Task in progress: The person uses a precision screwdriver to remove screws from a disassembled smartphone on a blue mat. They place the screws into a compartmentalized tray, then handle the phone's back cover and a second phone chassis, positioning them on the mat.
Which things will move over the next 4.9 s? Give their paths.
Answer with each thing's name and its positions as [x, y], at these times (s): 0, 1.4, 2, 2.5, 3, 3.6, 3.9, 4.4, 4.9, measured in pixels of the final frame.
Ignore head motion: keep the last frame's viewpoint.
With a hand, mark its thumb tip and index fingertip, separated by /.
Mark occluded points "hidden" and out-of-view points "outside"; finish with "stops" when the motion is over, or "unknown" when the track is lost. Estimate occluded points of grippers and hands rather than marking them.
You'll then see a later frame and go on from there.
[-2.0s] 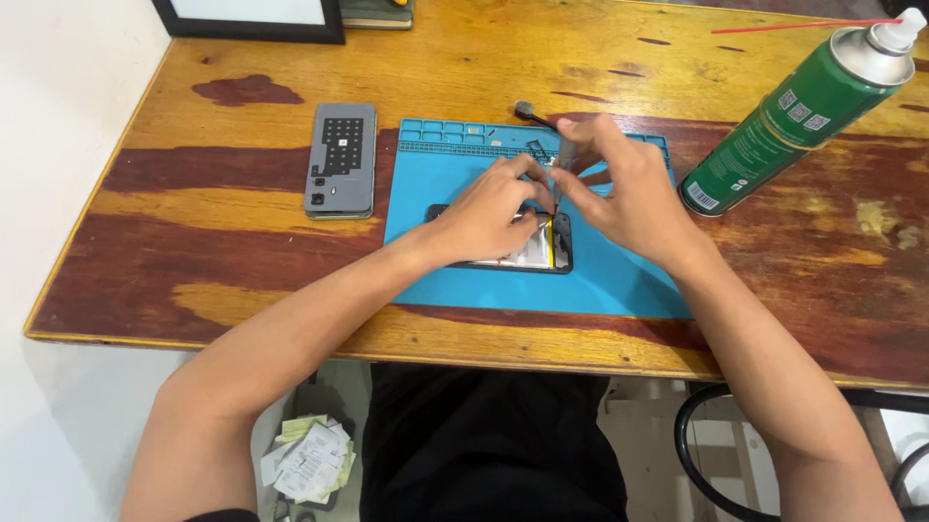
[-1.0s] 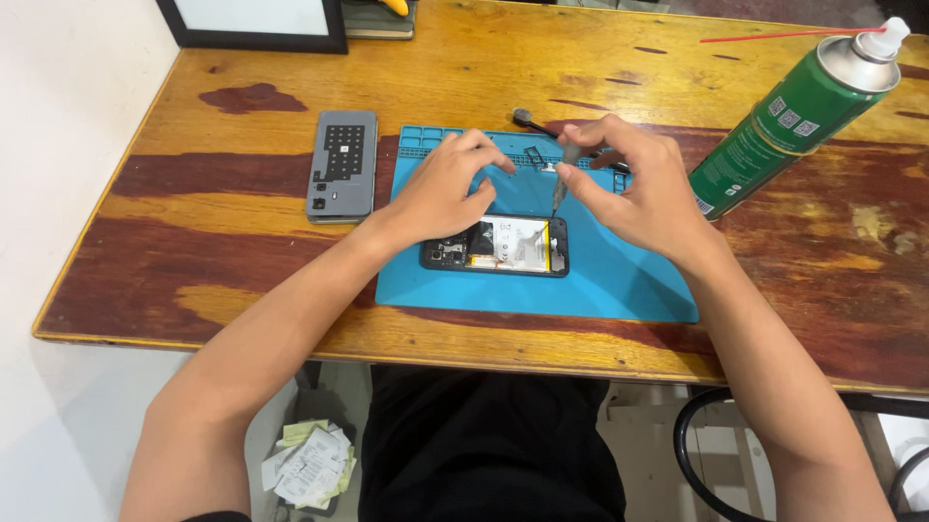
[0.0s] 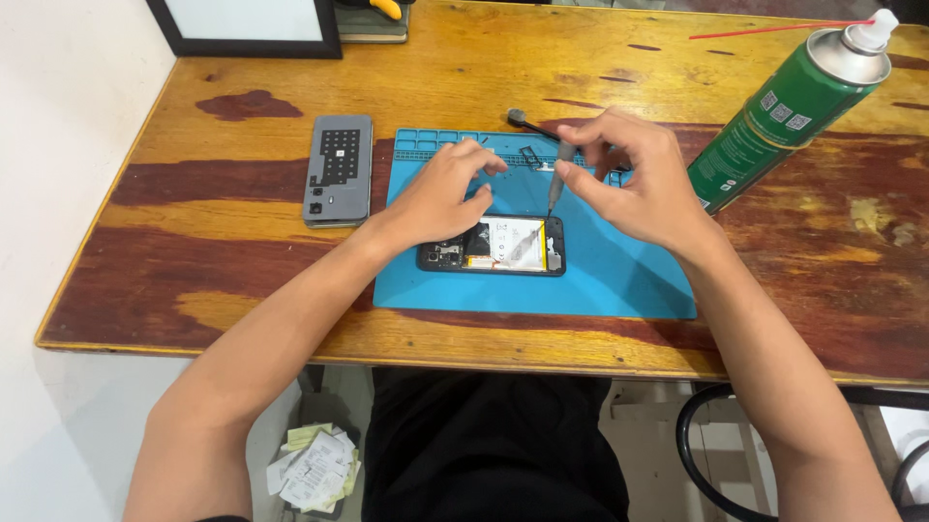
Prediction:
grey precision screwdriver: [560, 171] [586, 134] [591, 139] [588, 139] [584, 145] [573, 147] [578, 142] [571, 141] [586, 139]
left hand: [484, 194]/[500, 172] [522, 177]/[518, 184] [526, 195]/[521, 201] [528, 196]/[521, 200] [535, 204]/[524, 205] [535, 191]/[540, 194] [524, 207]/[532, 196] [525, 205]/[525, 202] [531, 184]/[529, 201]
right hand: [562, 168]/[560, 137] [584, 133]/[622, 88] [599, 133]/[645, 90] [594, 134]/[638, 91] [580, 142]/[617, 95] [565, 143]/[591, 95] [571, 136]/[596, 91] [565, 135]/[589, 88] [586, 135]/[629, 95]

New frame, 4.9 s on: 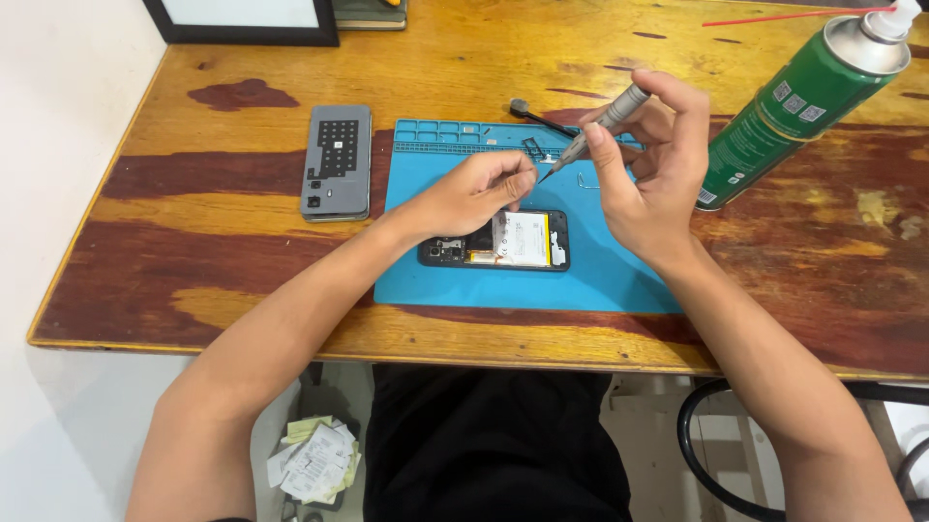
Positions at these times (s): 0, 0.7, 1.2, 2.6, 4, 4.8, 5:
grey precision screwdriver: [594, 132] [585, 137] [603, 127] [617, 141] stops
left hand: [535, 178]/[533, 195] [540, 193]/[533, 201] [532, 182]/[533, 190] [516, 165]/[524, 180] [521, 158]/[541, 171] [524, 170]/[534, 180] [524, 169]/[534, 181]
right hand: [593, 128]/[638, 86] [579, 135]/[619, 93] [601, 120]/[647, 79] [611, 140]/[682, 100] [608, 143]/[677, 123] stops

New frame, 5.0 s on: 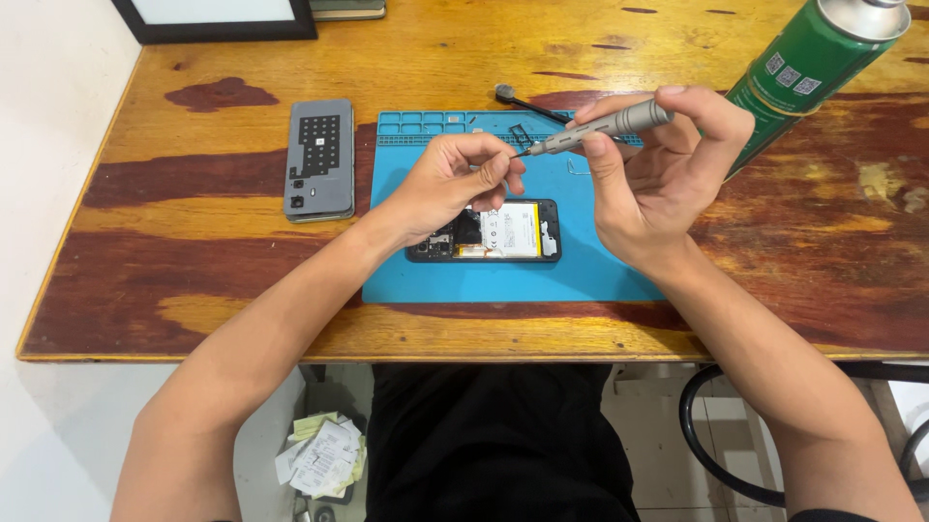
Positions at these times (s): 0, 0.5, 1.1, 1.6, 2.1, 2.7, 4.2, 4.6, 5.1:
grey precision screwdriver: [595, 130] [593, 131] [591, 131] [586, 130] [575, 124] [556, 149] stops
left hand: [508, 160]/[520, 171] [509, 163]/[524, 171] [511, 163]/[522, 174] [514, 166]/[525, 175] [520, 189]/[529, 174] [549, 231]/[550, 199] [548, 241]/[549, 205] [526, 270]/[539, 202] [528, 266]/[532, 198]
right hand: [588, 130]/[662, 98] [589, 128]/[659, 97] [588, 131]/[657, 100] [582, 129]/[648, 94] [569, 120]/[620, 81] [544, 142]/[560, 97] [542, 153]/[551, 105] [540, 155]/[552, 107] [542, 151]/[566, 110]

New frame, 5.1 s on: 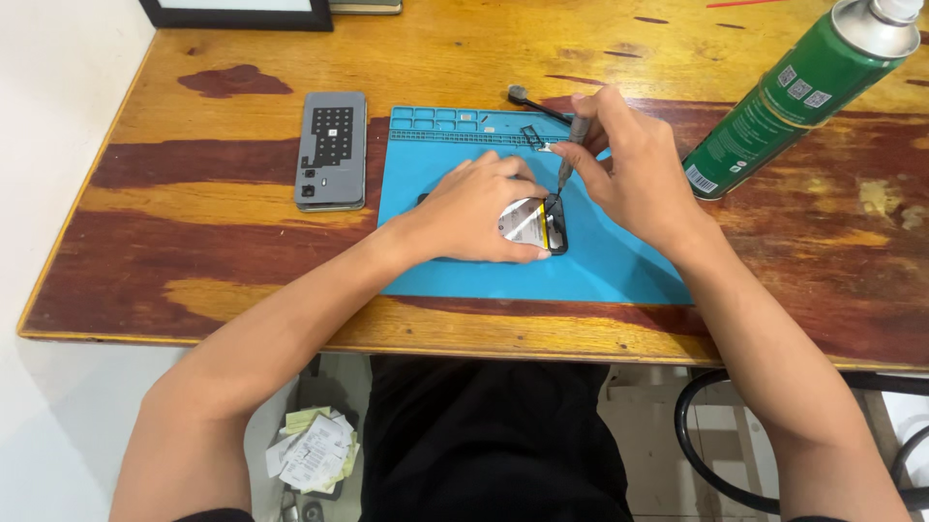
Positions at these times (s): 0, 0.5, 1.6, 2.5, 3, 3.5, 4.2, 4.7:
left hand: [536, 263]/[542, 197] [534, 263]/[543, 198] [534, 260]/[550, 202] [535, 261]/[548, 202] [535, 259]/[548, 202] [535, 271]/[527, 143] [506, 164]/[505, 151] [506, 151]/[507, 154]
right hand: [556, 149]/[583, 109] [554, 150]/[576, 108] [562, 139]/[581, 103] [555, 142]/[577, 105] [560, 131]/[579, 113] [558, 144]/[575, 110] [551, 152]/[565, 109] [552, 157]/[559, 104]

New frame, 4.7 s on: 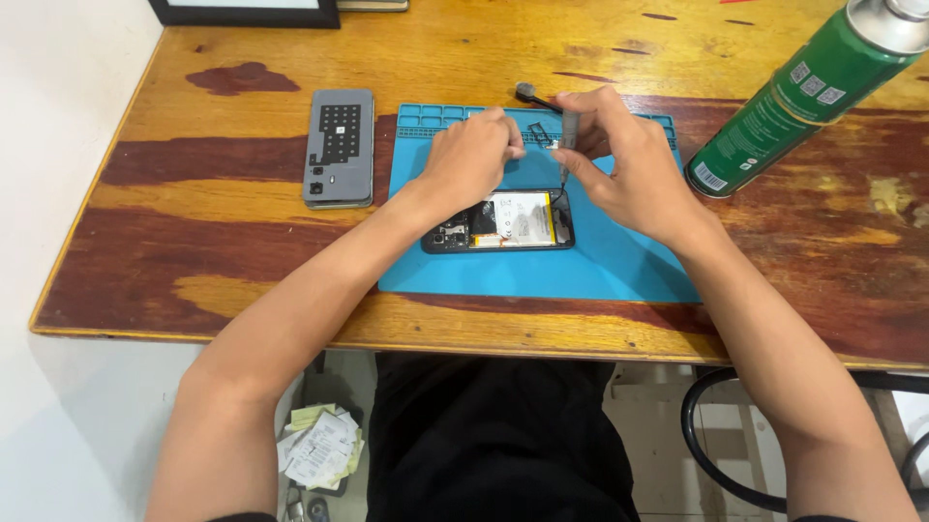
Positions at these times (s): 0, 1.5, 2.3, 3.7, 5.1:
grey precision screwdriver: [568, 145] [603, 128] [597, 132] [570, 152] [577, 153]
left hand: [510, 149]/[511, 152] [516, 140]/[522, 155] [514, 143]/[527, 156] [558, 196]/[551, 213] [516, 189]/[521, 174]
right hand: [557, 154]/[565, 101] [583, 139]/[659, 95] [576, 147]/[647, 109] [564, 167]/[568, 108] [563, 147]/[584, 127]

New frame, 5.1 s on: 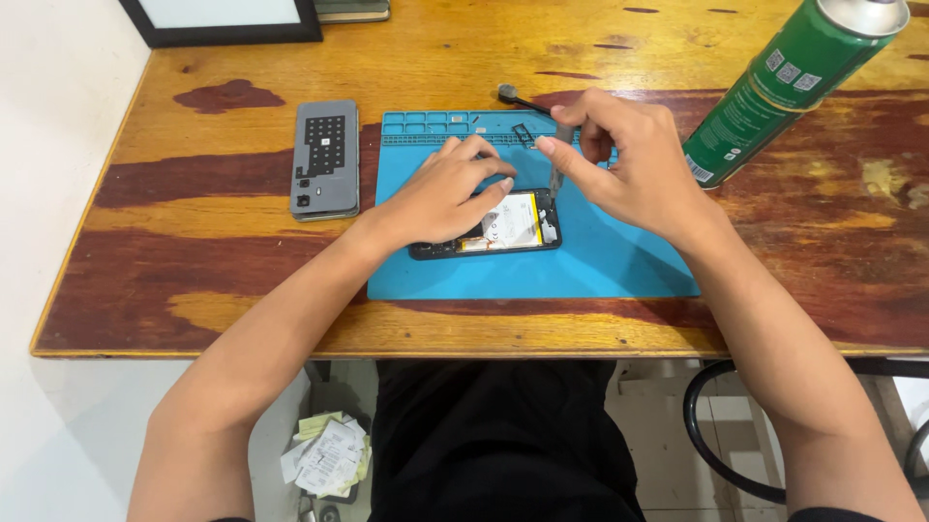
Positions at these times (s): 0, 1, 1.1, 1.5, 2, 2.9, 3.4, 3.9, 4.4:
grey precision screwdriver: [560, 154] [553, 154] [548, 152] [545, 153] [558, 117] [547, 112] [555, 109] [562, 104] [568, 100]
left hand: [504, 191]/[509, 176] [450, 148]/[446, 129] [457, 151]/[458, 129] [483, 160]/[491, 143] [485, 153]/[483, 149] [482, 166]/[491, 154] stops
right hand: [546, 148]/[566, 127] [544, 158]/[553, 119] [543, 166]/[548, 120] [538, 164]/[535, 107] [554, 119]/[563, 63] [546, 114]/[568, 88] [553, 108]/[578, 79] [563, 104]/[584, 74] [570, 97]/[596, 63]

